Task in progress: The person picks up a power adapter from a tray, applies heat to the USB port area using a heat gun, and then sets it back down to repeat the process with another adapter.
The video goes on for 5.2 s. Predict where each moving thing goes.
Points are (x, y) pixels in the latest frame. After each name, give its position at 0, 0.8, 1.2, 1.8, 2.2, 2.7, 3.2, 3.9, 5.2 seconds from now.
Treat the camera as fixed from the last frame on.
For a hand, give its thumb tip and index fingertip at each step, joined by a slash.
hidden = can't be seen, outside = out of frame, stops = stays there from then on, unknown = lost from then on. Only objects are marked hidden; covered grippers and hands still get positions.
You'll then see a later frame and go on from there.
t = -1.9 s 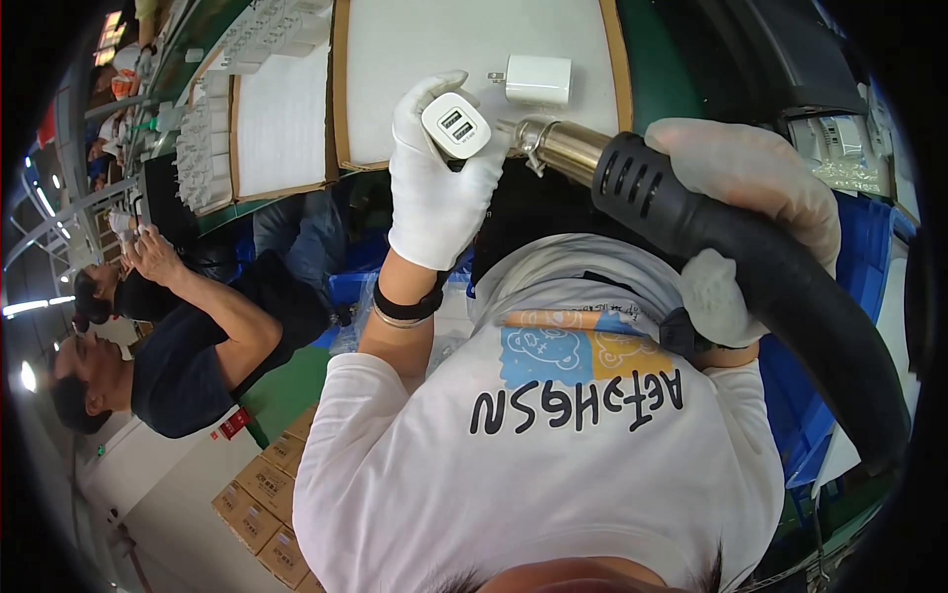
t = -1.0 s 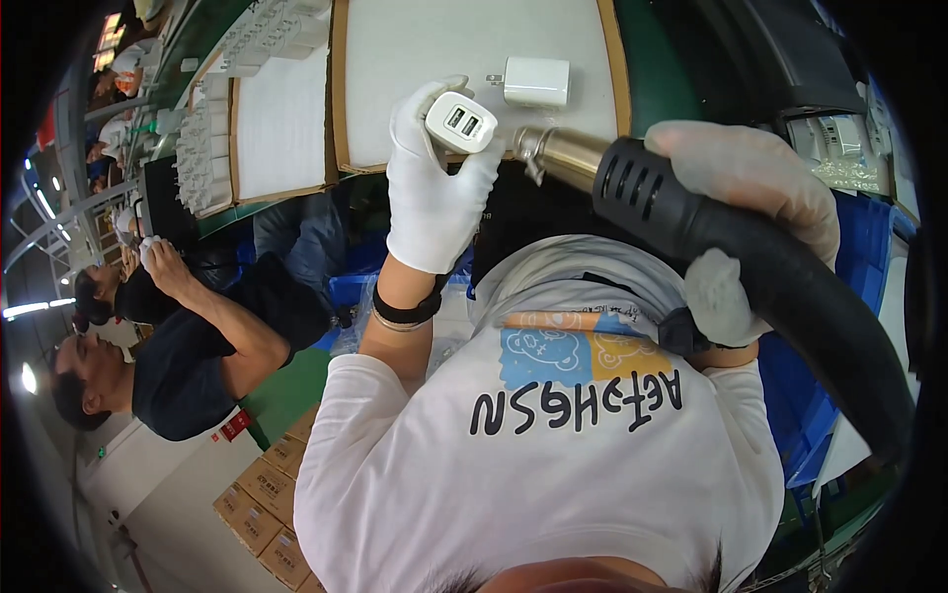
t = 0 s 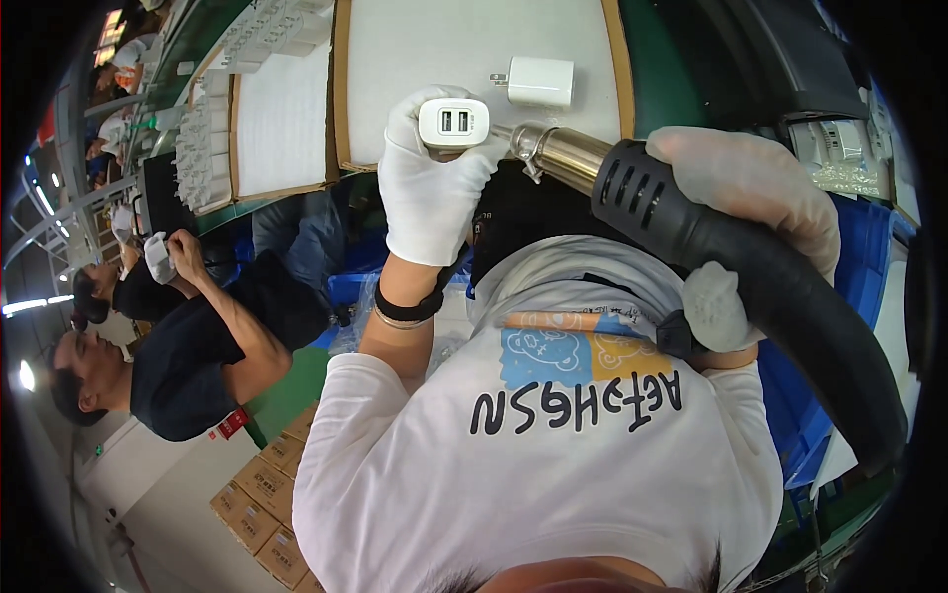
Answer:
black heat gun with metal nozzle: (707, 236) (825, 195) (845, 165) (856, 133) (862, 143) (865, 148) (860, 139) (793, 228) (720, 194)
white dual-USB power adapter: (453, 123) (424, 110) (443, 113) (256, 67) hidden hidden hidden hidden hidden
white dual-USB power adapter: hidden hidden hidden outside outside outside outside (476, 111) (478, 130)
left hand: (509, 141)/(457, 98) (384, 108)/(460, 79) (404, 99)/(446, 74) (263, 63)/(252, 58) outside outside outside (506, 152)/(470, 71) (517, 165)/(464, 101)
right hand: (680, 316)/(708, 198) (859, 308)/(849, 177) (880, 283)/(876, 163) unknown

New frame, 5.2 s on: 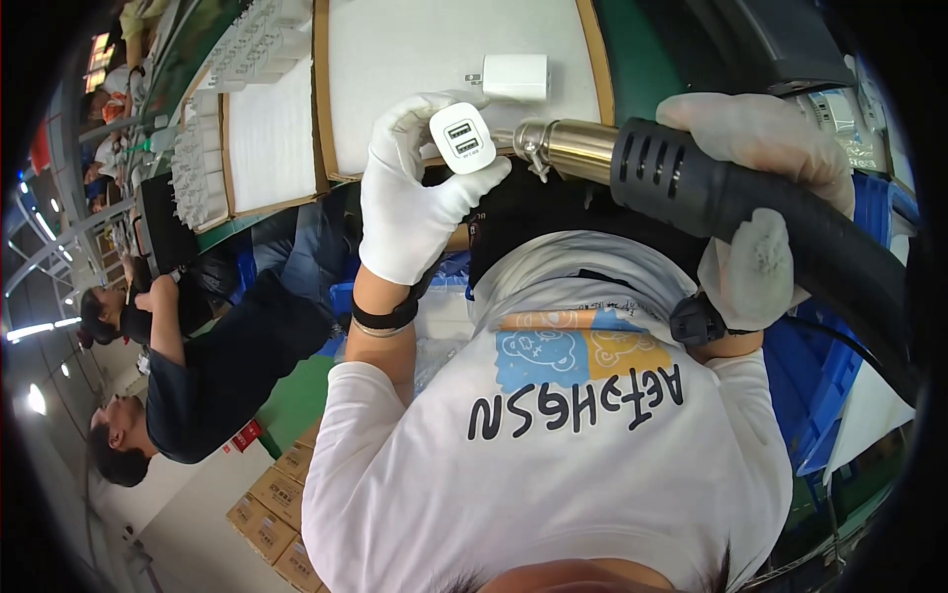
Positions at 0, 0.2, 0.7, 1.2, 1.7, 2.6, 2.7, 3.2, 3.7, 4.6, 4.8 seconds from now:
black heat gun with metal nozzle: (726, 200) (735, 193) (739, 230) (741, 221) (735, 221) (730, 215) (725, 233) (721, 214) stops
left hand: (506, 171)/(446, 108) (509, 169)/(447, 106) (515, 155)/(463, 107) (515, 151)/(472, 108) (506, 154)/(473, 109) (503, 148)/(467, 105) (502, 144)/(467, 104) (497, 142)/(462, 107) (500, 139)/(465, 107) (483, 141)/(456, 104) (491, 141)/(460, 107)
right hand: (742, 252)/(717, 134) (761, 234)/(731, 127) (751, 298)/(746, 170) (733, 297)/(740, 169) (731, 279)/(732, 152) (730, 306)/(733, 173) (733, 308)/(732, 175) (716, 291)/(719, 161) (724, 290)/(724, 162) (723, 292)/(710, 173) (713, 289)/(707, 170)

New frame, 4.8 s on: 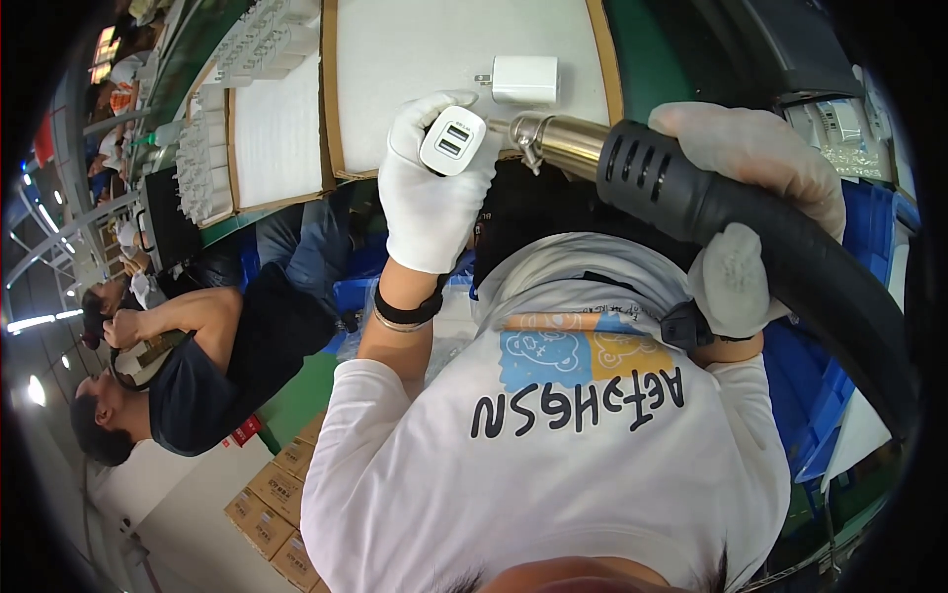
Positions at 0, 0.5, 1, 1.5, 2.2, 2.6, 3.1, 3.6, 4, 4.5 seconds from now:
black heat gun with metal nozzle: (711, 208) (696, 215) (688, 216) (687, 235) (700, 191) (689, 198) (694, 191) (717, 202) (749, 221) (695, 228)
left hand: (493, 139)/(463, 104) (490, 140)/(453, 102) (493, 138)/(443, 99) (500, 140)/(442, 100) (480, 148)/(452, 102) (478, 146)/(456, 105) (495, 141)/(461, 107) (499, 141)/(465, 108) stops
right hand: (710, 283)/(704, 164) (707, 282)/(702, 152) (695, 311)/(688, 177) (685, 318)/(680, 180) (695, 272)/(692, 133) (691, 256)/(673, 143) (695, 246)/(686, 134) (725, 242)/(712, 142) (788, 261)/(736, 156) (708, 294)/(687, 188)

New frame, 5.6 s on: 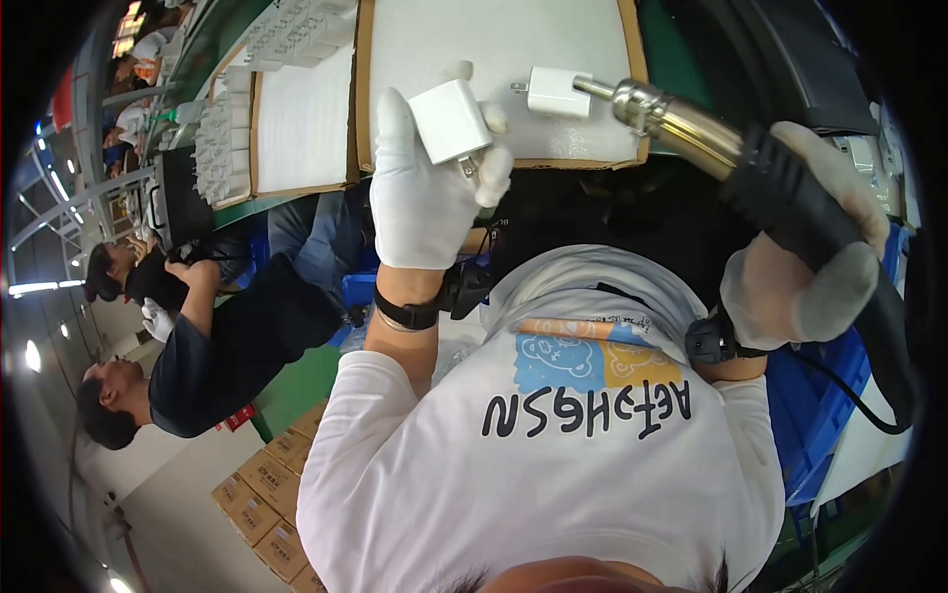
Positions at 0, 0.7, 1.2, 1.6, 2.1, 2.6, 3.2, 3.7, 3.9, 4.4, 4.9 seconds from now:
black heat gun with metal nozzle: (792, 208) (793, 257) (730, 253) (893, 196) (893, 216) (895, 220) (897, 224) (825, 249) (789, 273) (761, 250) (786, 233)
white dual-USB power adapter: (449, 122) (484, 126) (496, 129) (257, 91) hidden hidden hidden hidden hidden hidden hidden
white dual-USB power adapter: hidden hidden hidden outside outside outside outside (486, 117) (499, 136) (500, 144) (520, 138)
left hand: (391, 104)/(468, 75) (531, 134)/(461, 78) (535, 154)/(470, 98) (278, 97)/(248, 77) (286, 46)/(268, 19) outside outside (532, 159)/(494, 80) (536, 171)/(500, 99) (533, 177)/(497, 101) (541, 176)/(508, 97)
right hand: (793, 281)/(761, 159) (824, 341)/(800, 210) (747, 347)/(751, 205) unknown

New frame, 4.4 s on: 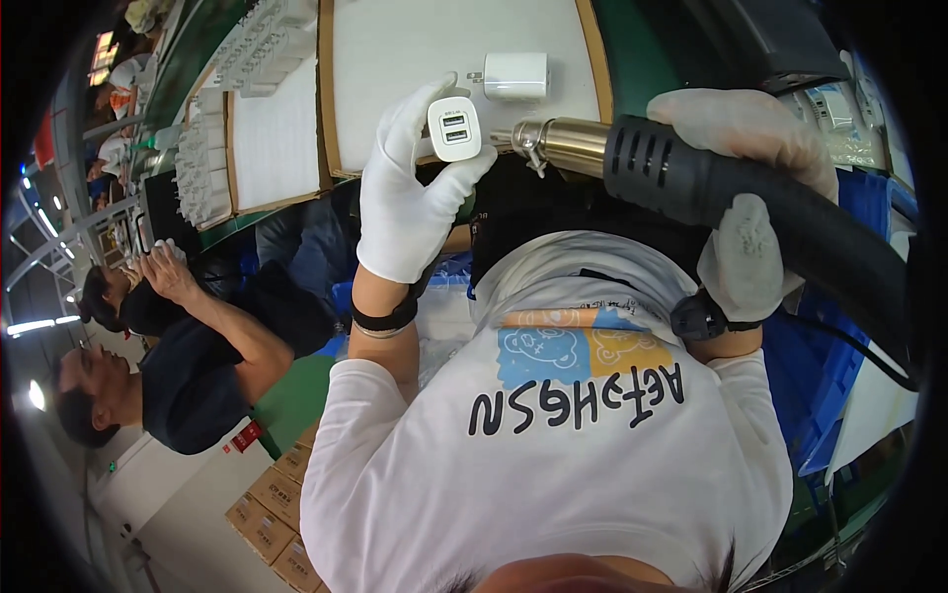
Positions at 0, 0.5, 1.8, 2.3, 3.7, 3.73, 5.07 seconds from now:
black heat gun with metal nozzle: (714, 184) (739, 163) (739, 172) (731, 158) (717, 141) (717, 141) (708, 149)
white dual-USB power adapter: (453, 129) (472, 121) (475, 122) (470, 123) (457, 121) stops
left hand: (491, 159)/(449, 90) (498, 157)/(460, 86) (504, 157)/(466, 89) (493, 156)/(457, 88) (499, 146)/(447, 94) stops
right hand: (735, 234)/(714, 141) (754, 181)/(722, 109) (767, 187)/(727, 111) (742, 194)/(712, 116) (731, 175)/(703, 98) unknown

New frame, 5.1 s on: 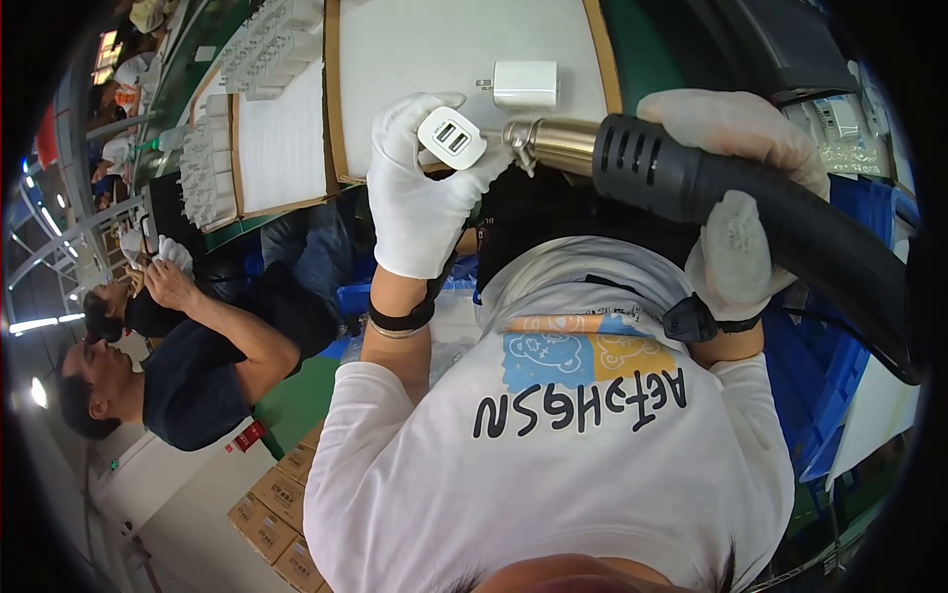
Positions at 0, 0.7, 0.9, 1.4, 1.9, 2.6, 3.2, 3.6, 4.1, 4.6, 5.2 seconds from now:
black heat gun with metal nozzle: (705, 182) (718, 183) (717, 183) (721, 192) (700, 147) (708, 175) (730, 260) (706, 183) (759, 158) (784, 155) hidden
white dual-USB power adapter: (452, 138) (456, 140) (458, 141) (460, 145) (444, 133) (457, 137) (484, 147) (442, 132) (439, 108) (448, 118) (289, 139)
right hand: (726, 219)/(689, 130) (733, 216)/(703, 128) (740, 226)/(712, 127) (737, 232)/(711, 137) (704, 171)/(678, 102) (715, 214)/(696, 131) (738, 284)/(722, 185) (726, 255)/(694, 139) (814, 197)/(760, 92) (832, 217)/(781, 93) unknown

